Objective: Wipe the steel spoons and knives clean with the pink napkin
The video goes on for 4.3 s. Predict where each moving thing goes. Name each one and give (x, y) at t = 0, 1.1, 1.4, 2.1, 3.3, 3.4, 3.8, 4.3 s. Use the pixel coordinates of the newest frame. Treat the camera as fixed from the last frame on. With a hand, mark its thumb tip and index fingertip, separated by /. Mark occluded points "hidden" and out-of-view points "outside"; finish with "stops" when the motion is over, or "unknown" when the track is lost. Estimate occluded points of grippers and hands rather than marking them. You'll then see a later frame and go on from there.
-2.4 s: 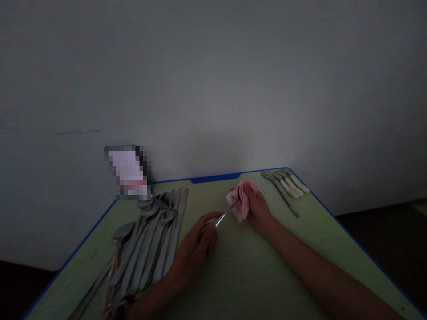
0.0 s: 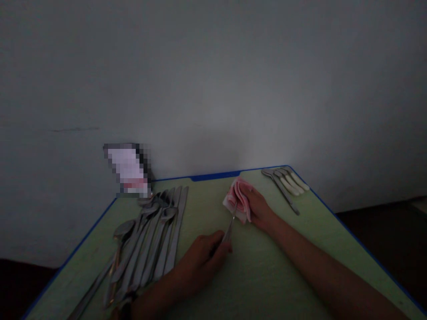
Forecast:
left hand: (231, 245)/(225, 261) (228, 235)/(226, 250) (231, 240)/(229, 250) (225, 237)/(229, 236) (229, 247)/(233, 244) (229, 248)/(233, 244) (228, 250)/(233, 249) (224, 256)/(233, 263)

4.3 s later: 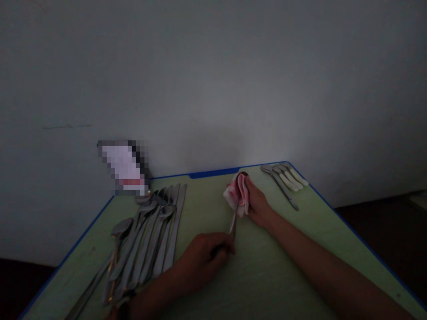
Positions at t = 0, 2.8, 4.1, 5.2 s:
round-bowled steel spoon: (236, 213) (228, 218) (232, 218) (229, 219)
pink napkin: (238, 194) hidden (236, 203) (236, 206)
left hand: (223, 252)/(232, 258) (227, 243)/(231, 244) (236, 263)/(241, 265) (235, 255)/(241, 264)

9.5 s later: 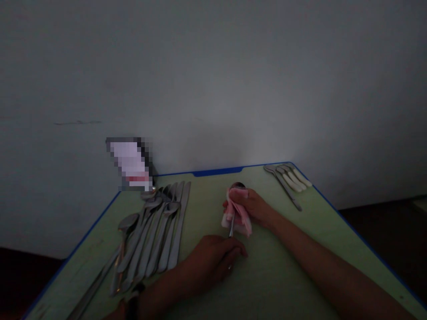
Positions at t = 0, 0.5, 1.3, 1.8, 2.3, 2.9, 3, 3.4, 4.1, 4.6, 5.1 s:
round-bowled steel spoon: (233, 220) (235, 217) (231, 211) (231, 213) (228, 210) (228, 217) (228, 215) (230, 210) (230, 198) (226, 226) (226, 220)
pink napkin: (238, 212) (243, 196) (232, 207) (236, 196) (234, 203) (236, 202) (237, 202) (234, 205) (236, 207) (239, 235) (242, 229)
left hand: (238, 250)/(245, 258) (236, 247)/(243, 253) (230, 236)/(237, 241) (230, 237)/(228, 253) (233, 236)/(230, 250) (237, 248)/(217, 266) (237, 247)/(219, 265) (234, 237)/(230, 249) (229, 227)/(222, 213) (211, 208)/(206, 192) (212, 211)/(203, 191)
right hand: (233, 193)/(229, 203) (243, 182)/(241, 180) (236, 186)/(227, 198) (241, 189)/(241, 185) (235, 188)/(229, 188) (235, 189)/(230, 189) (233, 190)/(228, 193) (234, 186)/(230, 195) (232, 191)/(227, 199) (225, 230)/(225, 233) (231, 220)/(226, 226)

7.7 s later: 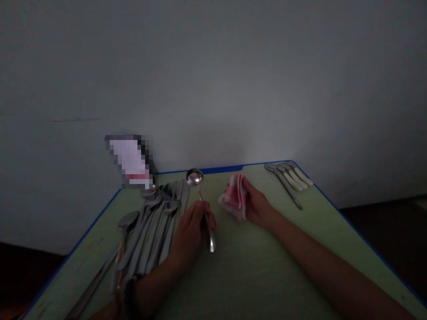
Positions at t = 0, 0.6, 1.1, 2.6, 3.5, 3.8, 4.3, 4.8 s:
round-bowled steel spoon: (203, 206) (220, 219) (221, 220) (220, 225) (232, 213) stops
pink napkin: (234, 196) (231, 194) (228, 193) hidden (242, 191) stops
left hand: (205, 203)/(210, 213) (223, 216)/(225, 230) (224, 216)/(227, 227) (226, 220)/(231, 231) (229, 231)/(225, 248) (228, 231)/(223, 249) stops

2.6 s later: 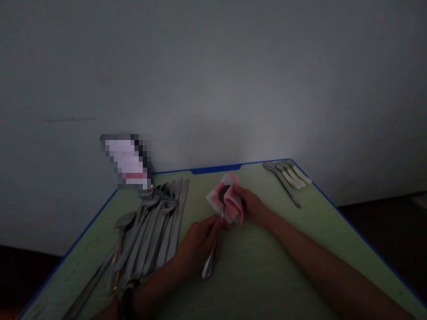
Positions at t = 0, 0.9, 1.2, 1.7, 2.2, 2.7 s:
round-bowled steel spoon: (218, 226) (230, 213) stops
left hand: (224, 220)/(229, 231) (227, 232)/(223, 248) (226, 232)/(221, 250) stops

